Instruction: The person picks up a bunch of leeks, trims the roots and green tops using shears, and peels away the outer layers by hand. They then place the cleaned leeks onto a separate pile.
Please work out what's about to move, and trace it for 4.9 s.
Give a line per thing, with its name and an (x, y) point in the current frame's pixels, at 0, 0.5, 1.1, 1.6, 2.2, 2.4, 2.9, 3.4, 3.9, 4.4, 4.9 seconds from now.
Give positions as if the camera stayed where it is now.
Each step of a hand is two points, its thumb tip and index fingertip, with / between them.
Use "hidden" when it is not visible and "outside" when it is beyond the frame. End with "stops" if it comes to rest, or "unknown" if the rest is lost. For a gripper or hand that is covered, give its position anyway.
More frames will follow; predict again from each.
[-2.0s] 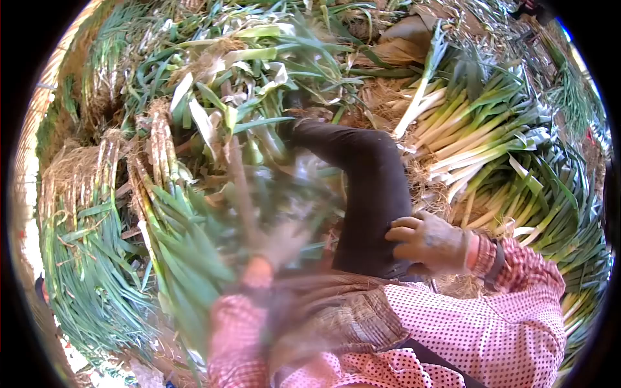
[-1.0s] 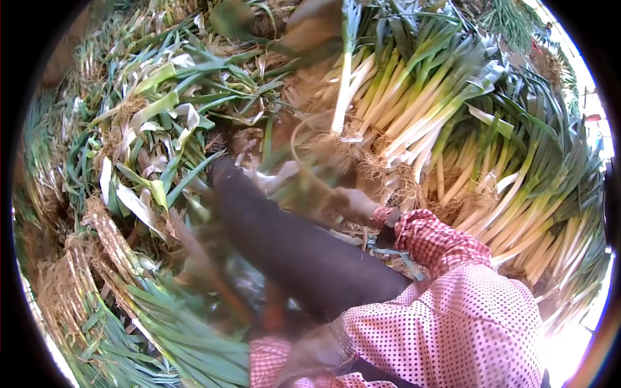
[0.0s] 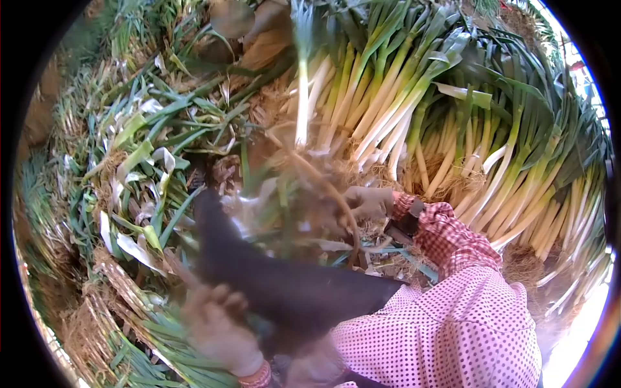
air nozzle tool with trimming blade: hidden outside outside outside outside outside outside outside outside (203, 374) (192, 385)
tan air hose: (320, 179) (322, 233) (273, 303) (349, 274) (371, 331) (375, 346) (241, 303) outside (327, 368) (444, 325) (264, 274)
left hand: (212, 304)/(205, 283) (204, 384)/(203, 356) unknown
right hand: (339, 229)/(335, 229) (357, 271)/(325, 264) (378, 256)/(376, 252) (365, 226)/(357, 221) (412, 262)/(404, 249) (427, 289)/(406, 280) outside/(395, 386) (300, 216)/(271, 184) (394, 289)/(373, 266) (241, 378)/(248, 361) (257, 384)/(243, 364)

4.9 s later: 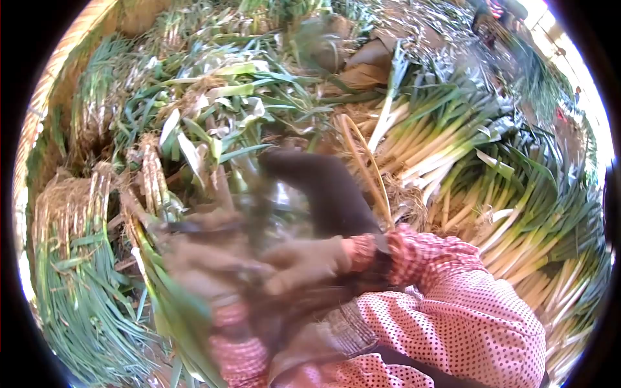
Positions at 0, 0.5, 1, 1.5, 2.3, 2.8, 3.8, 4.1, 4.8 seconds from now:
air nozzle tool with trimming blade: (204, 247) (161, 259) (90, 219) (105, 215) (132, 242) hidden hidden hidden (168, 119)
tan air hose: (364, 160) (346, 197) (333, 147) (294, 165) (331, 123) (350, 99) (296, 141) (297, 138) (296, 136)
left hand: (171, 247)/(191, 216) (142, 273)/(147, 227) (67, 226)/(68, 208) (73, 233)/(77, 209) (111, 256)/(111, 230) unknown
right hand: (273, 279)/(265, 260) (369, 232)/(370, 211) (454, 227)/(442, 231) (403, 259)/(404, 262) (413, 230)/(409, 226) (407, 246)/(409, 245) (341, 269)/(341, 265) (347, 206)/(355, 191) (347, 238)/(348, 245)

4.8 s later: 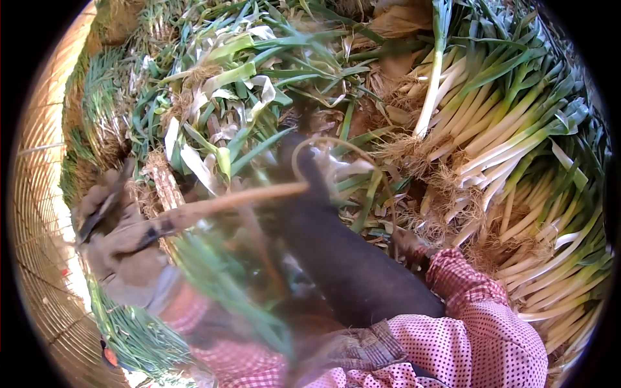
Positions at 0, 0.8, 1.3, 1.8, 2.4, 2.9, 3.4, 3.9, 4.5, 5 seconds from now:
air nozzle tool with trimming blade: (121, 233) (188, 272) (137, 328) (182, 351) (163, 336) (191, 306) (254, 295) (255, 258) (257, 282) (253, 280)
tan air hose: (310, 143) (354, 329) (331, 379) (321, 333) (309, 273) (343, 361) (334, 341) (408, 207) (393, 248) (353, 335)
thick leek with roots: (175, 199) (175, 199) (175, 199) (175, 199) (175, 199) (175, 199) (175, 199) (173, 240) (216, 217) (217, 220)
left hand: (89, 249)/(77, 204) (220, 294)/(198, 236) (156, 348)/(138, 308) (169, 386)/(202, 383) (163, 332)/(170, 313) (202, 311)/(210, 316) (266, 320)/(259, 303) (183, 253)/(172, 254) (238, 259)/(218, 253) (233, 261)/(228, 254)
right hand: (393, 234)/(394, 240) (363, 329)/(366, 266) (290, 361)/(240, 328) (298, 367)/(284, 321) (218, 318)/(209, 314) (430, 325)/(412, 289) (272, 323)/(264, 286) (282, 285)/(252, 238) (277, 303)/(251, 262) (269, 303)/(248, 264)

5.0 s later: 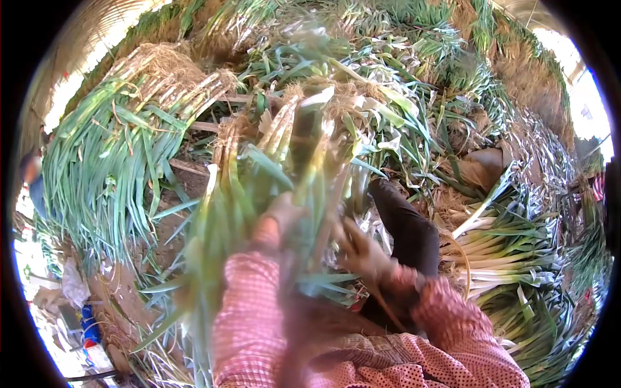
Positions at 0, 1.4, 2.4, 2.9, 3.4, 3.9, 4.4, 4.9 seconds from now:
air nozzle tool with trimming blade: (338, 231) (353, 228) (343, 230) (351, 221) (348, 241) (335, 183) (334, 172) (289, 216)
tan air hose: (393, 315) (400, 310) (395, 312) (403, 303) (408, 315) (382, 275) (379, 263) (369, 282)
thick leek with roots: (310, 175) (323, 170) (317, 176) (319, 161) (320, 181) (315, 178) (319, 184) (319, 184)
left hand: (313, 209)/(303, 201) (320, 199)/(303, 187) (305, 207)/(299, 200) (317, 187)/(309, 173) (319, 204)/(313, 187) (326, 205)/(307, 181) (286, 193)/(276, 185) (265, 194)/(251, 183)
right hand: (339, 256)/(340, 218) (356, 258)/(357, 220) (345, 255)/(344, 221) (359, 251)/(358, 210) (362, 277)/(360, 234) (333, 205)/(342, 174) (331, 204)/(332, 171) (302, 239)/(296, 198)

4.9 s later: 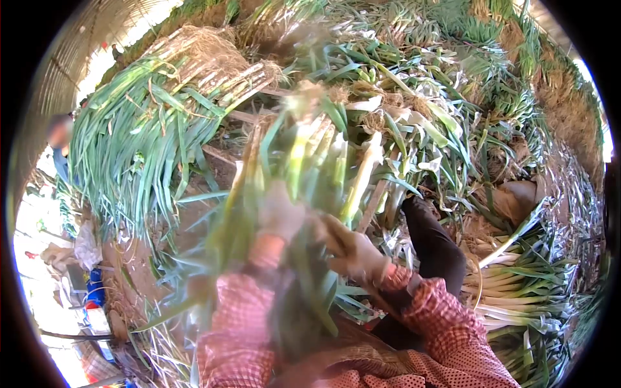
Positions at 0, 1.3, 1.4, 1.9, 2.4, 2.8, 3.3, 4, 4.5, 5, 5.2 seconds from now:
air nozzle tool with trimming blade: (320, 228) (332, 246) (332, 255) (347, 274) (347, 217) (352, 167) (368, 180) (301, 214) (285, 165) (301, 226) (292, 189)
tan air hose: (388, 308) (389, 333) (396, 337) (482, 302) (393, 296) (384, 251) (403, 273) (371, 271) (339, 226) (375, 287) (345, 245)
bunch of slender leeks: (250, 179) (250, 179) (250, 179) (250, 179) (250, 179) (250, 179) (266, 169) (251, 182) (259, 176) (260, 189) (259, 183)
left hand: (298, 200)/(286, 187) (298, 221)/(279, 208) (308, 228)/(292, 213) (301, 216)/(299, 222) (294, 211)/(293, 219) (299, 214)/(299, 219) (266, 149)/(258, 152) (278, 199)/(271, 200) (272, 202)/(265, 196) (279, 216)/(269, 213) (287, 218)/(275, 215)
right hand: (330, 254)/(329, 210) (338, 285)/(341, 236) (342, 290)/(345, 239) (357, 306)/(361, 258) (353, 247)/(358, 206) (349, 193)/(357, 163) (365, 211)/(369, 176) (313, 237)/(306, 196) (290, 190)/(287, 160) (315, 253)/(306, 210) (297, 209)/(295, 175)

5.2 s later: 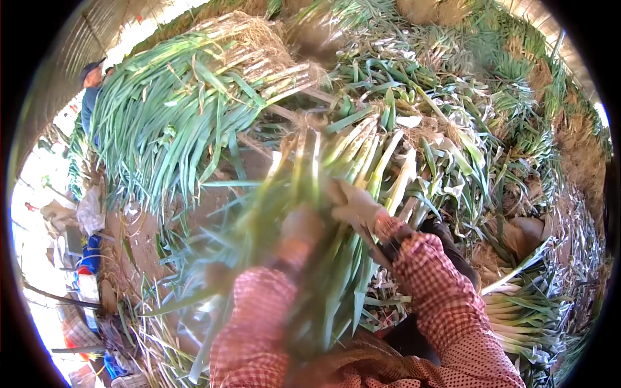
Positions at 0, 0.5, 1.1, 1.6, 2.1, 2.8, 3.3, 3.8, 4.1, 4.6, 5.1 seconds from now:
air nozzle tool with trimming blade: (335, 191) (305, 197) (342, 247) (333, 275) (321, 178) (321, 196) (334, 214) (303, 186) (308, 216) (292, 162) (315, 185)
tan air hose: (376, 252) (365, 257) (405, 333) (480, 314) (361, 241) (367, 260) (394, 277) (349, 235) (379, 264) (336, 207) (366, 243)
bunch of slender leeks: (296, 179) (281, 177) (303, 183) (293, 198) (294, 186) (300, 175) (303, 181) (282, 174) (279, 178) (269, 165) (282, 176)
left hand: (324, 218)/(311, 214) (260, 195)/(253, 193) (301, 206)/(300, 196) (277, 199)/(275, 201) (308, 213)/(288, 208) (302, 198)/(287, 192) (321, 215)/(311, 205) (286, 196)/(277, 194) (277, 194)/(275, 194) (268, 177)/(265, 177) (300, 196)/(293, 191)
right hand: (338, 211)/(339, 178) (316, 224)/(309, 191) (355, 291)/(353, 237) (351, 306)/(343, 256) (321, 196)/(323, 173) (325, 217)/(329, 184) (338, 238)/(333, 202) (306, 207)/(302, 182) (319, 239)/(307, 205) (293, 175)/(294, 158) (324, 208)/(319, 178)

